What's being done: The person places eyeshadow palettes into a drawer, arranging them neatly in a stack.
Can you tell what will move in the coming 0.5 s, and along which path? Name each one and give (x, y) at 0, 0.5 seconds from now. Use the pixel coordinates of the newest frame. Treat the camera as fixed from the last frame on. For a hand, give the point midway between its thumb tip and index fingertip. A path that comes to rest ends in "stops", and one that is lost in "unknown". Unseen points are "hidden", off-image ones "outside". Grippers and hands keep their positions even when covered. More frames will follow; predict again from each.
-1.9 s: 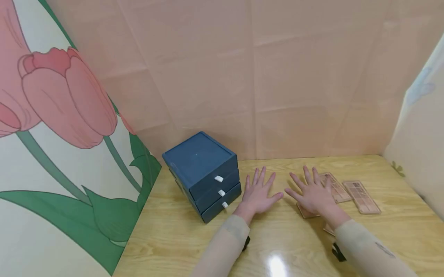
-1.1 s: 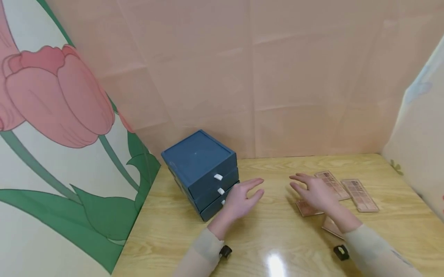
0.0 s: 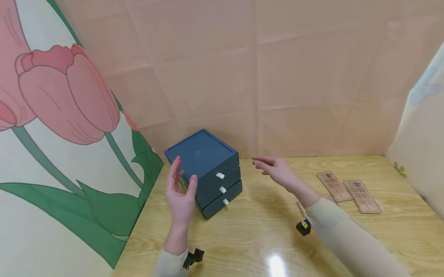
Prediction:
right hand: (262, 160) (243, 151)

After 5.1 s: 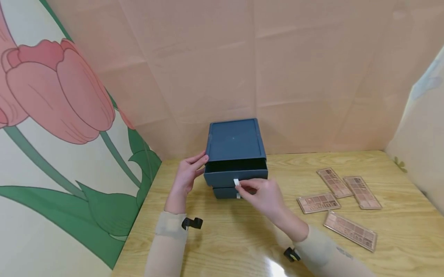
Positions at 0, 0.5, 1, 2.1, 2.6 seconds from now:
right hand: (244, 187) (246, 196) (245, 203) (246, 210) (259, 216)

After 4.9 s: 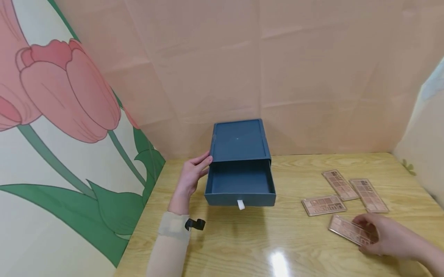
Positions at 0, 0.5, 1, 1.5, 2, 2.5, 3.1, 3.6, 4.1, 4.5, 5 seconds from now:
rose-gold eyeshadow palette: (354, 233) (344, 222) (316, 197) (277, 176) (249, 173) (239, 179) (239, 181) stops
right hand: (365, 236) (355, 225) (329, 201) (289, 178) (261, 175) (250, 181) (250, 184) (252, 185) (251, 180) (251, 180) (256, 177)

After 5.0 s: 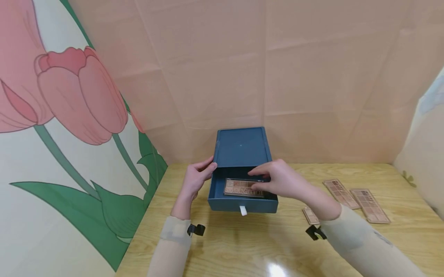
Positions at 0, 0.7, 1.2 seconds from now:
right hand: (258, 182) (278, 175) (311, 181)

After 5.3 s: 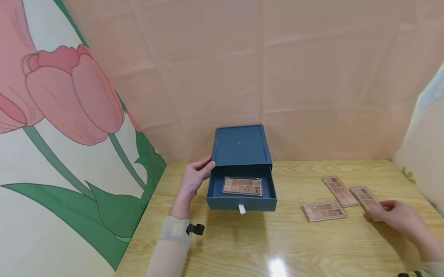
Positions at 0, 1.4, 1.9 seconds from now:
rose-gold eyeshadow palette: (368, 202) (355, 194) hidden
right hand: (384, 208) (372, 199) unknown

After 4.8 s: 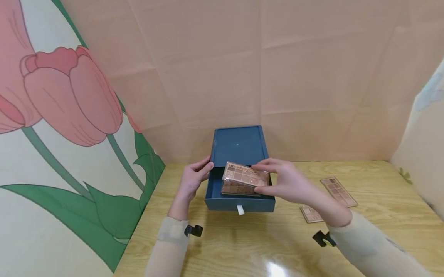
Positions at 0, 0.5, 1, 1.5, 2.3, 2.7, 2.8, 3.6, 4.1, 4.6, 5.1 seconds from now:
rose-gold eyeshadow palette: (246, 175) (244, 177) (242, 180) (241, 182) (241, 185) stops
right hand: (262, 179) (259, 179) (257, 182) (255, 184) (254, 187) (254, 185) (254, 185) (256, 182) (258, 181) (272, 175) (293, 186)

